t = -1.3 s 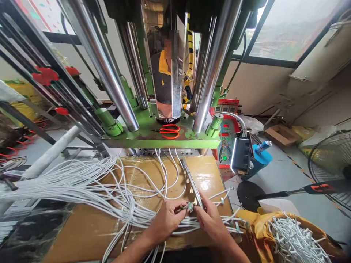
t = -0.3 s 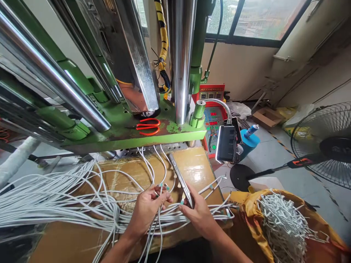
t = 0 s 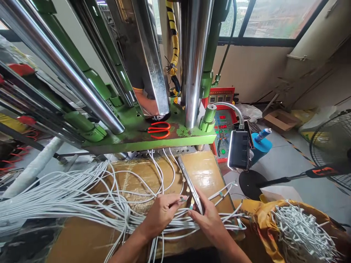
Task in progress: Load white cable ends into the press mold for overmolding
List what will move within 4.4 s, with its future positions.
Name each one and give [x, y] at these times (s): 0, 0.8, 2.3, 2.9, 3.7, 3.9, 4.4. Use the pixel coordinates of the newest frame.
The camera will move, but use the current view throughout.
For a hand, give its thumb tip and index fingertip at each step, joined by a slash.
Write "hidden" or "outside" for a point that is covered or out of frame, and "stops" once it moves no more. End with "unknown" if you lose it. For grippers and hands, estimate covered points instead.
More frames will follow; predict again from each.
long metal jig bar: [190, 185] [191, 184] [196, 188] [197, 187] [197, 186] [194, 201] [207, 194]
bunch of white cables: [171, 207] [174, 209] [177, 208] [177, 207] [178, 207] [172, 213] [180, 212]
left hand: [183, 201]/[189, 201] [178, 203]/[190, 197] [184, 192]/[191, 191] [184, 192]/[191, 191] [184, 190]/[190, 189] [187, 188]/[188, 190] [195, 182]/[197, 182]
right hand: [190, 211]/[191, 188] [189, 209]/[189, 189] [197, 214]/[195, 192] [197, 213]/[195, 192] [196, 214]/[193, 194] [199, 248]/[195, 205] [211, 237]/[210, 202]

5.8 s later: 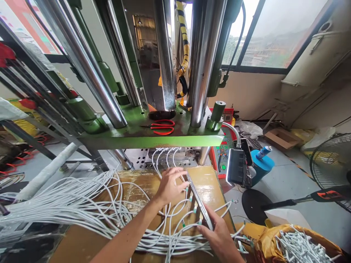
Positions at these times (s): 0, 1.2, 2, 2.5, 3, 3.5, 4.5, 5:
long metal jig bar: [200, 202] [196, 194] [198, 205] stops
long metal jig bar: hidden hidden hidden hidden [189, 175] [194, 184] [205, 188] [205, 188]
bunch of white cables: [162, 160] [156, 165] [157, 166] [147, 161] [170, 179] [176, 189] [188, 197] [102, 196]
left hand: [187, 180]/[187, 172] [159, 170]/[159, 160] [157, 167]/[160, 160] [149, 163]/[152, 162] [169, 177]/[170, 182] [177, 187]/[177, 193] [190, 206]/[191, 216] [76, 164]/[77, 163]
right hand: [200, 225]/[199, 201] [188, 178]/[192, 181] [181, 151]/[182, 150] unknown

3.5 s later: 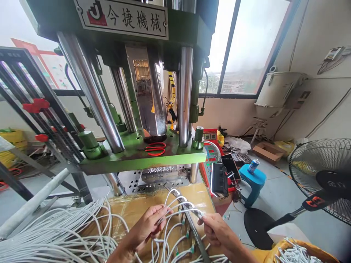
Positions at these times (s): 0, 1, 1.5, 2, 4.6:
long metal jig bar: [197, 237] [197, 237] [197, 237] [194, 222] hidden
long metal jig bar: [186, 203] [197, 206] stops
bunch of white cables: [177, 243] [177, 243] [177, 243] [180, 241] [166, 196]
bunch of white cables: [169, 210] [182, 219] [92, 225] [98, 222] hidden
left hand: [169, 206]/[170, 213] [181, 223]/[183, 236] [70, 193]/[72, 191] [64, 195]/[56, 193] unknown
right hand: [202, 214]/[200, 225] [209, 222]/[211, 235] unknown

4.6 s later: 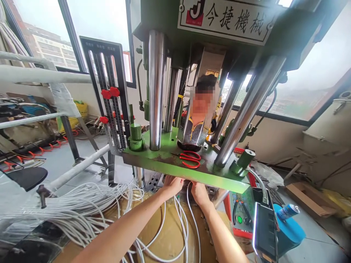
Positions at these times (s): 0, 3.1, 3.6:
right hand: [190, 182]/[188, 179] outside outside/[221, 250]

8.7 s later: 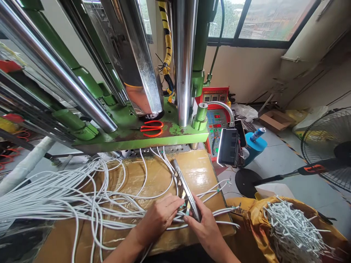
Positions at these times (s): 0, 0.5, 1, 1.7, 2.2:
long metal jig bar: [186, 189] [187, 189] [187, 189] [199, 186] [198, 187]
bunch of white cables: [173, 212] [166, 208] [169, 207] [176, 202] [180, 202]
left hand: [177, 207]/[186, 202] [178, 193]/[181, 192] [173, 192]/[182, 191] [175, 177]/[178, 173] [182, 180]/[189, 181]
right hand: [187, 216]/[187, 193] [187, 215]/[186, 194] [187, 215]/[187, 192] [201, 211]/[199, 191] [201, 212]/[200, 190]

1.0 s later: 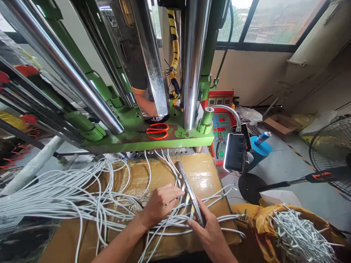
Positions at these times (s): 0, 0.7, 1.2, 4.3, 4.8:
long metal jig bar: [191, 193] [203, 191] [202, 191] [192, 180] [192, 180]
bunch of white cables: [167, 163] [167, 163] [167, 163] [145, 158] [138, 153]
bunch of white cables: [173, 212] [179, 205] [182, 206] [186, 196] [186, 196]
left hand: [176, 196]/[186, 195] [179, 181]/[181, 176] [186, 184]/[193, 186] [151, 154]/[155, 152] [141, 151]/[148, 160]
right hand: [190, 220]/[191, 197] [205, 217]/[203, 196] [205, 218]/[204, 195] unknown

